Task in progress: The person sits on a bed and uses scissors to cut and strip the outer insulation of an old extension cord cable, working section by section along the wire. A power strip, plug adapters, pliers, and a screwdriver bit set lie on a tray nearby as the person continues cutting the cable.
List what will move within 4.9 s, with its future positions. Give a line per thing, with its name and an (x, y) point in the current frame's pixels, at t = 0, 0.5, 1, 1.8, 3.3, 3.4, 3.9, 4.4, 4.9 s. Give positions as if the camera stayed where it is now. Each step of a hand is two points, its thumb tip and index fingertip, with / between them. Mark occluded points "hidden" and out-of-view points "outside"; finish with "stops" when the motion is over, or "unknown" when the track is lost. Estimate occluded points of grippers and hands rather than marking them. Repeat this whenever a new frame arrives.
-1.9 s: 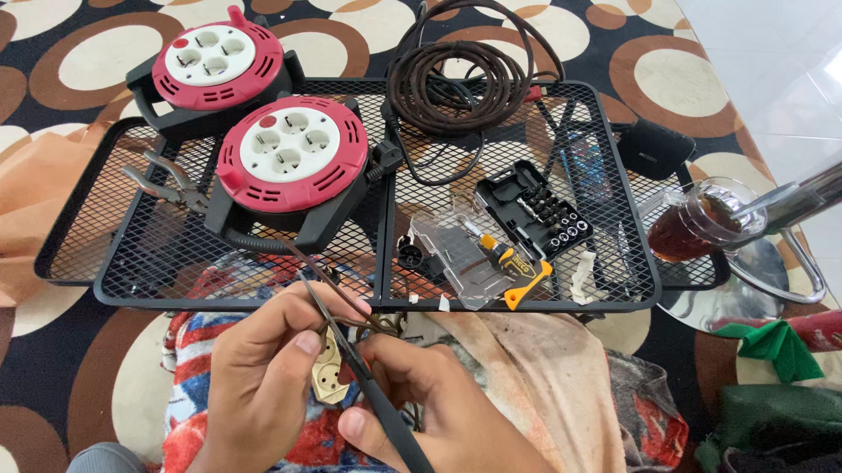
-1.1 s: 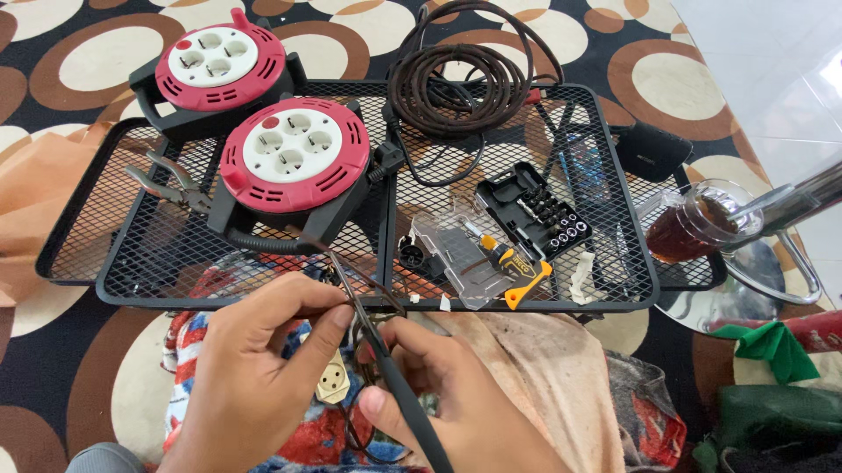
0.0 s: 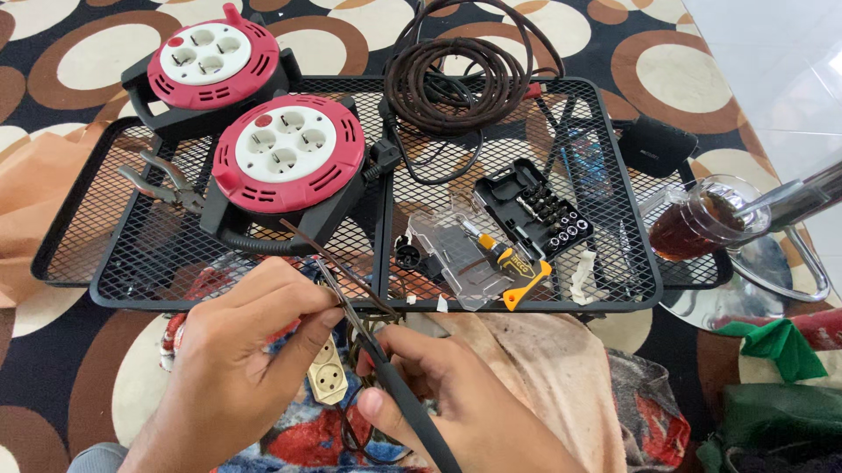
black-handled scissors: (378, 357) (378, 362) (364, 368) (360, 362) (387, 236) (398, 232) (419, 232) (397, 239) (391, 259)
thin brown extension cord cable: (362, 315) (361, 318) (348, 316) (354, 310) (364, 172) (378, 178) (398, 171) (368, 173) (327, 186)
left hand: (327, 320)/(326, 304) (330, 323)/(324, 312) (317, 314)/(309, 307) (321, 324)/(323, 318) (347, 181)/(354, 190) (366, 179)/(372, 190) (387, 183)/(389, 191) (352, 174)/(353, 181) (296, 184)/(311, 187)
right hand: (365, 402)/(359, 374) (362, 406)/(365, 385) (347, 412)/(342, 379) (342, 412)/(339, 369) (371, 258)/(374, 250) (380, 253)/(381, 242) (413, 248)/(407, 256) (385, 256)/(383, 258) (389, 277)/(373, 277)

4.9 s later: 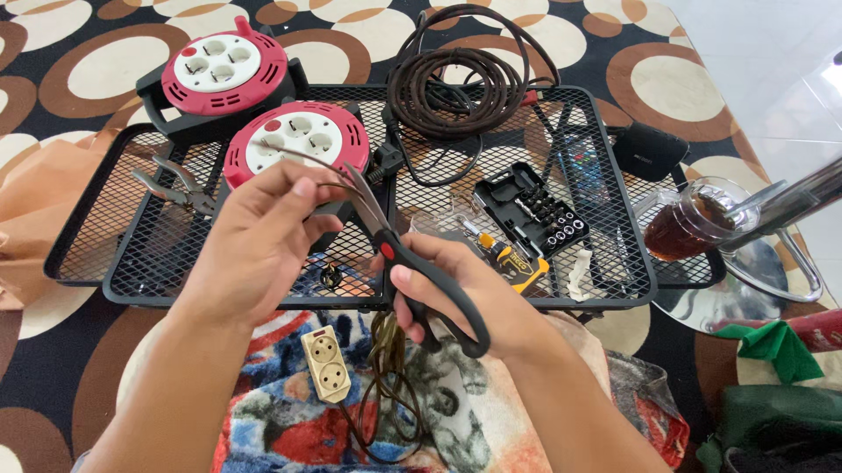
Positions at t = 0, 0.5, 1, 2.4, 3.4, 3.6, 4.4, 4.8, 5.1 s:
black-handled scissors: (395, 255) (453, 257) (422, 244) (408, 290) (371, 308) (368, 308) (394, 303) (424, 290) (437, 221)
thin brown extension cord cable: (334, 185) (315, 253) (304, 265) (282, 251) (315, 250) (310, 258) (251, 238) (320, 242) (358, 262)
left hand: (306, 183)/(320, 186) (220, 160)/(247, 174) (281, 201)/(284, 191) (275, 233)/(282, 227) (320, 254)/(325, 246) (314, 266)/(322, 249) (251, 227)/(229, 207) (307, 247)/(317, 247) (340, 270)/(355, 267)
right hand: (393, 270)/(378, 273) (453, 280)/(428, 267) (393, 277)/(403, 243) (454, 271)/(392, 267) (370, 362)/(360, 318) (364, 355)/(353, 323) (374, 346)/(378, 293) (393, 336)/(404, 262) (392, 254)/(422, 208)

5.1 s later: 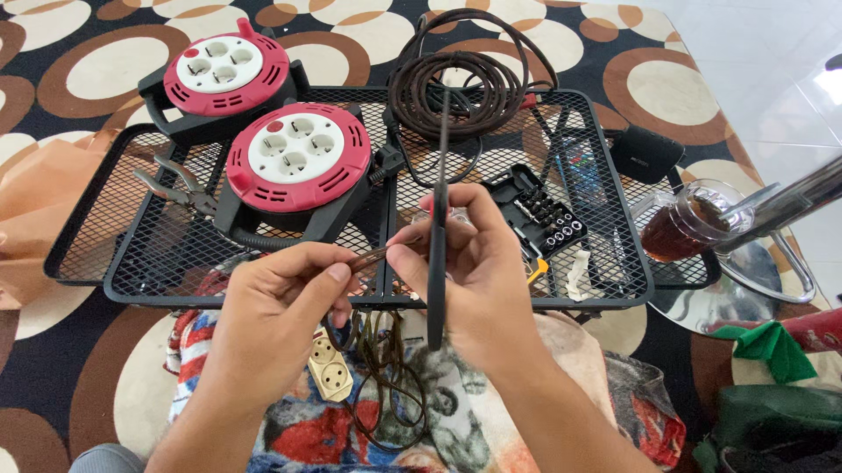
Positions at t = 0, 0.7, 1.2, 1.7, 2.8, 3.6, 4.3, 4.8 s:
black-handled scissors: (439, 221) (445, 239) (429, 311) (448, 230) (390, 245) (449, 342) (371, 352) (369, 340)
thin brown extension cord cable: (360, 261) (338, 273) (344, 262) (374, 277) (351, 311) (330, 295) (342, 278) (345, 281)
left hand: (342, 270)/(357, 267) (326, 255)/(338, 238) (342, 251)/(346, 243) (360, 292)/(362, 280) (335, 303)/(330, 273) (309, 292)/(315, 272) (324, 286)/(330, 285) (326, 287)/(329, 292)
right hand: (395, 253)/(424, 208) (405, 269)/(430, 233) (400, 356)/(416, 307) (404, 268)/(436, 221) (359, 281)/(371, 246) (450, 418)/(436, 344) (353, 401)/(351, 358) (341, 382)/(348, 349)

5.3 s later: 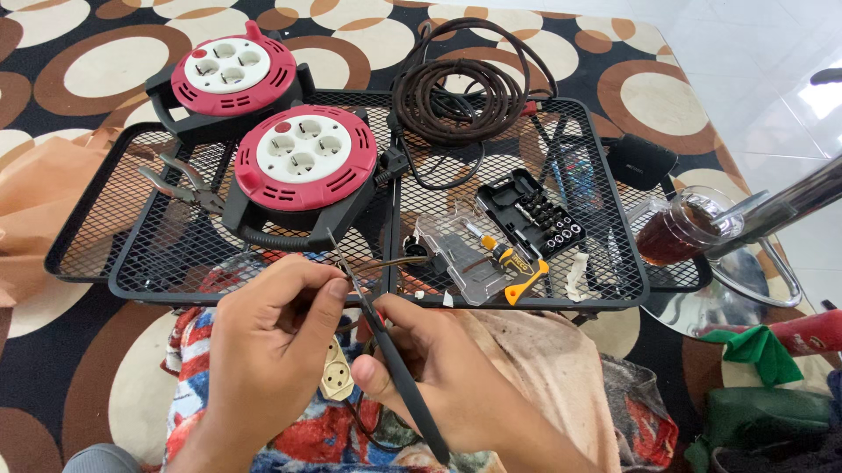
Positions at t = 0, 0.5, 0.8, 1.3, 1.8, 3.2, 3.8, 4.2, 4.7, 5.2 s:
right hand: (351, 364)/(365, 354) (354, 373)/(367, 357) (358, 389)/(356, 347) (361, 370)/(372, 360) (374, 379)/(379, 361) (364, 383)/(365, 356) (357, 375)/(359, 350) (358, 376)/(367, 354) (359, 386)/(366, 360) (354, 386)/(361, 354)

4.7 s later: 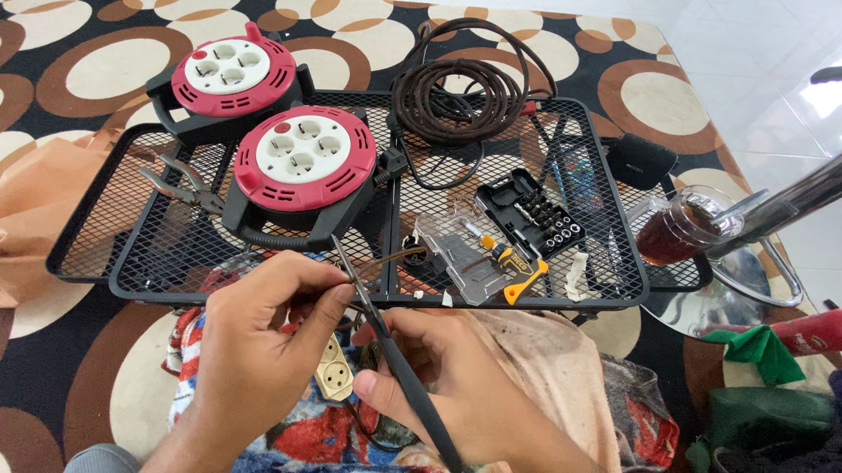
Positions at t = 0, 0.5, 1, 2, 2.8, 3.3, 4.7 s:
black-handled scissors: (382, 334) (382, 337) (381, 335) (381, 335) (381, 338) (385, 342) (412, 149)
thin brown extension cord cable: (359, 273) (359, 279) (358, 280) (356, 279) (353, 279) (354, 283) (322, 302)
left hand: (344, 292)/(337, 283) (341, 290)/(334, 284) (341, 289)/(335, 281) (339, 288)/(342, 290) (338, 291)/(344, 299) (335, 295)/(341, 306) (309, 266)/(314, 268)
right hand: (358, 386)/(365, 360) (353, 386)/(360, 354) (353, 384)/(364, 358) (356, 382)/(373, 359) (354, 389)/(377, 372) (364, 396)/(374, 366) (421, 159)/(435, 139)

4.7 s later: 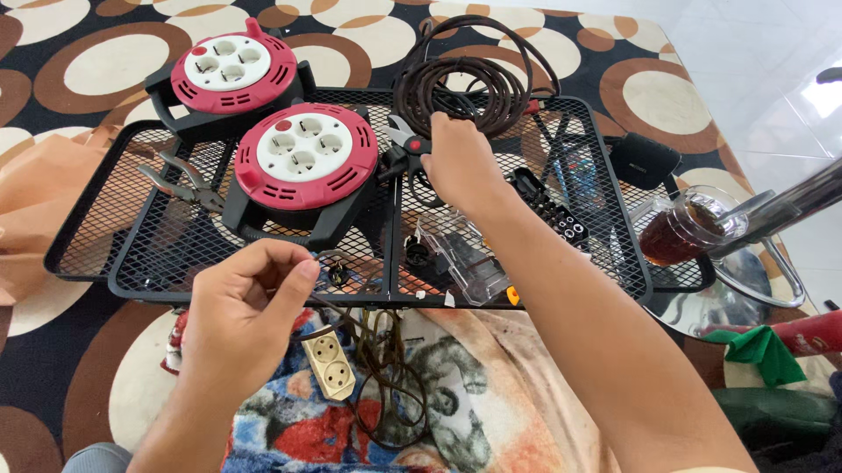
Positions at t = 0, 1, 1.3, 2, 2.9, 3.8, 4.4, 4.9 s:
black-handled scissors: (414, 147) (432, 158) stops
thin brown extension cord cable: (324, 302) (363, 325) (363, 335) (376, 327) (371, 357) (348, 364) (325, 354) (321, 362)
left hand: (311, 265)/(315, 267) (357, 330)/(358, 328) (359, 339)/(362, 342) (365, 333)/(361, 333) (350, 348)/(339, 387) (257, 301)/(257, 341) (292, 370)/(293, 331) (305, 367)/(295, 340)
right hand: (423, 158)/(437, 137) (379, 321)/(383, 315) (377, 326)/(385, 342) (383, 342)/(400, 333) (392, 353)/(418, 378) (416, 323)/(411, 365) (347, 365)/(329, 359) (338, 369)/(330, 362)

